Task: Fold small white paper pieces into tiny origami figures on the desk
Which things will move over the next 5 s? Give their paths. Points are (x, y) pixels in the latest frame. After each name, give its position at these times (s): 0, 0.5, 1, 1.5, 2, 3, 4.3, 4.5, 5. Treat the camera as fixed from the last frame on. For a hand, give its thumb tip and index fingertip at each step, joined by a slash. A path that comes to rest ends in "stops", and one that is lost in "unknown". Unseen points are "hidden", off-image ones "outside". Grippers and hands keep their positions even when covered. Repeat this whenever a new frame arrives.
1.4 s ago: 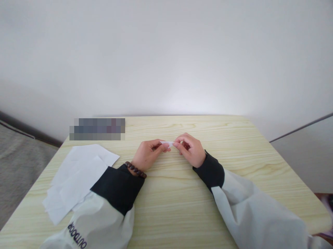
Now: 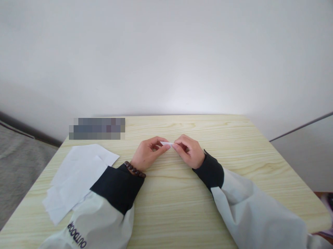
right hand: (175, 145)/(176, 150) (175, 146)/(174, 149) (175, 144)/(175, 147) (175, 146)/(174, 149) (175, 148)/(173, 150) (174, 148)/(175, 151) (172, 152)/(172, 153) (173, 151)/(172, 154) (174, 149)/(176, 153)

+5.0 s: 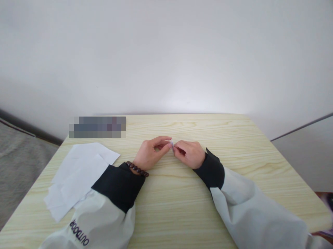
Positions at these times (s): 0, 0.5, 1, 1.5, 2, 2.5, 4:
left hand: (172, 145)/(172, 139) (172, 141)/(173, 149) (173, 142)/(175, 147) (174, 144)/(176, 142) (173, 144)/(174, 144) (173, 145)/(172, 144) (172, 146)/(171, 146)

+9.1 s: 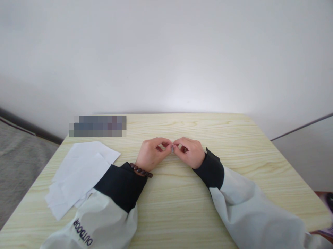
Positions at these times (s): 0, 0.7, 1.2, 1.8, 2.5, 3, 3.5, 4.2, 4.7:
small folded white paper: (172, 148) (173, 144) (173, 140) stops
left hand: (171, 146)/(173, 145) (170, 140)/(170, 140) (167, 138)/(166, 137) (171, 143)/(169, 144) (170, 146)/(173, 142) (170, 144)/(171, 143) (171, 144)/(168, 140) (168, 138)/(168, 137) (169, 142)/(169, 139)
right hand: (174, 146)/(173, 148) (177, 142)/(176, 143) (179, 139)/(177, 138) (180, 138)/(177, 137) (176, 145)/(173, 144) (175, 144)/(174, 145) (174, 143)/(175, 138) (174, 142)/(175, 141) (175, 145)/(172, 141)

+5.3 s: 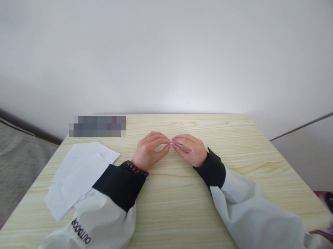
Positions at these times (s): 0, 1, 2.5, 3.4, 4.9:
left hand: (170, 145)/(173, 144) (169, 146)/(171, 146) (170, 144)/(169, 137) (171, 144)/(172, 145) (168, 139)/(166, 139)
right hand: (175, 146)/(172, 145) (175, 147)/(172, 146) (177, 140)/(177, 139) (175, 145)/(174, 145) (178, 140)/(176, 139)

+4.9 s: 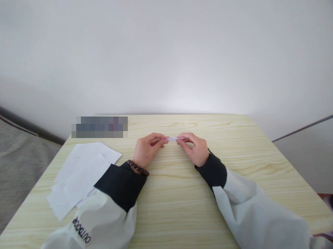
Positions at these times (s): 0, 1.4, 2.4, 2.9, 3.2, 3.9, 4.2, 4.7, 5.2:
small folded white paper: (173, 139) (172, 146) (173, 148) (173, 148) (173, 148) (172, 143) stops
left hand: (169, 140)/(167, 139) (169, 147)/(170, 148) (172, 150)/(172, 148) (172, 151)/(171, 149) (172, 151)/(171, 148) (165, 142)/(166, 143) (166, 144)/(167, 143) (167, 143)/(166, 143) (167, 145)/(167, 140)
right hand: (179, 140)/(178, 139) (177, 147)/(175, 148) (174, 150)/(174, 148) (175, 151)/(173, 148) (175, 151)/(173, 148) (177, 143)/(176, 142) (177, 143)/(175, 143) stops

